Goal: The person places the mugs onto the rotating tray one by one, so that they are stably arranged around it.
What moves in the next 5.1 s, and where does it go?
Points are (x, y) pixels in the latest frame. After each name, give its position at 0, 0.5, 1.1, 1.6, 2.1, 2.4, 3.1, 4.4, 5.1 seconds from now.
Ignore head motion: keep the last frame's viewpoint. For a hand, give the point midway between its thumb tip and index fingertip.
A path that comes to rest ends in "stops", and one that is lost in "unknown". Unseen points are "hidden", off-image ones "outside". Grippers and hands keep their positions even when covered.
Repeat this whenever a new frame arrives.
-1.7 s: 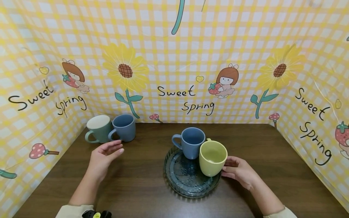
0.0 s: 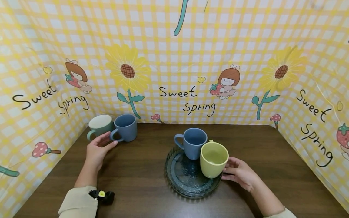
blue mug: (126, 128) (126, 128) (127, 128) (126, 129) (128, 131) (130, 132) (137, 133) (146, 134) (152, 134)
left hand: (110, 136) (114, 137) (112, 136) (112, 137) (113, 138) (113, 140) (118, 141) (125, 140) (130, 141)

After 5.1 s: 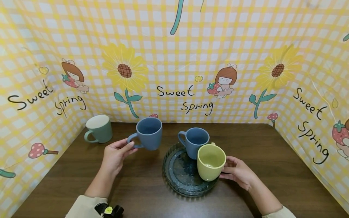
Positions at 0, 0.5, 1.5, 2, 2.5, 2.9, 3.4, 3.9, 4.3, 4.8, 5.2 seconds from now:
blue mug: (149, 134) (154, 135) (163, 136) (167, 137) (169, 138) (173, 139) (176, 142) (177, 144) (179, 146) stops
blue mug: (197, 143) (198, 143) (198, 143) (199, 143) (200, 143) (200, 143) (201, 143) (202, 144) (204, 144) stops
left hand: (128, 141) (132, 142) (141, 143) (144, 143) (147, 144) (150, 145) (154, 148) (158, 154) stops

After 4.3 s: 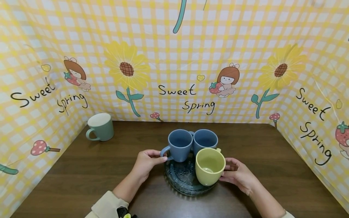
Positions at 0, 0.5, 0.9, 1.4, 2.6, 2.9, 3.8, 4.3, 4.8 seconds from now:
blue mug: (180, 145) (181, 144) (181, 144) (182, 144) (185, 142) stops
yellow-green mug: (210, 167) (209, 167) (209, 168) (208, 169) (205, 171) (204, 171) (203, 171) stops
blue mug: (205, 144) (206, 144) (207, 145) (208, 145) (210, 148) stops
left hand: (161, 155) (161, 154) (161, 153) (161, 151) (153, 148) (149, 147) (136, 145) (126, 143) (117, 141)
right hand: (215, 166) (214, 167) (214, 163) (215, 160) (213, 160) (213, 161) (214, 162) (214, 162) (213, 158)

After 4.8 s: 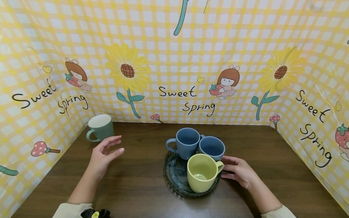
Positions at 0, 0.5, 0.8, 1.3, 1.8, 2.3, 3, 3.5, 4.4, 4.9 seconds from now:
left hand: (117, 142) (110, 142) (105, 139) (95, 135) (88, 134) (84, 134) (87, 135) (89, 135) (89, 138) (90, 140)

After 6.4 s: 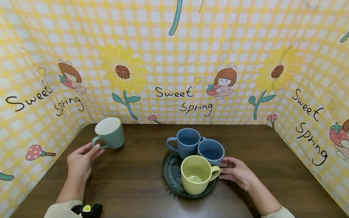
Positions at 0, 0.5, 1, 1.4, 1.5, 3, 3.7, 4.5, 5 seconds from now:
green mug with white interior: (110, 133) (115, 134) (117, 133) (120, 133) (121, 133) (136, 137) (144, 139) (150, 142) (152, 141)
left hand: (94, 143) (98, 144) (100, 143) (102, 143) (103, 144) (117, 146) (125, 149) (130, 150) (132, 150)

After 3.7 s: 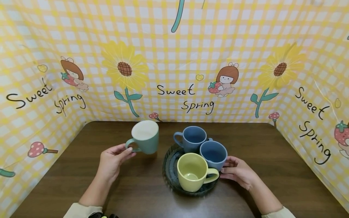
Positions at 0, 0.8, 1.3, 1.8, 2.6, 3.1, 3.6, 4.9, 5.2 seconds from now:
blue mug: (194, 140) (195, 140) (195, 140) (197, 140) (198, 140) (198, 140) (200, 140) stops
green mug with white interior: (146, 137) (152, 139) (154, 138) (156, 137) (162, 137) (165, 138) (168, 140) (177, 144) (177, 144)
yellow-green mug: (192, 172) (191, 172) (190, 172) (189, 172) (187, 171) (187, 171) (185, 170) stops
blue mug: (213, 156) (213, 157) (213, 158) (213, 159) (212, 161) (212, 161) stops
left hand: (127, 146) (132, 148) (134, 147) (136, 145) (142, 144) (145, 145) (147, 146) (160, 157) (161, 160)

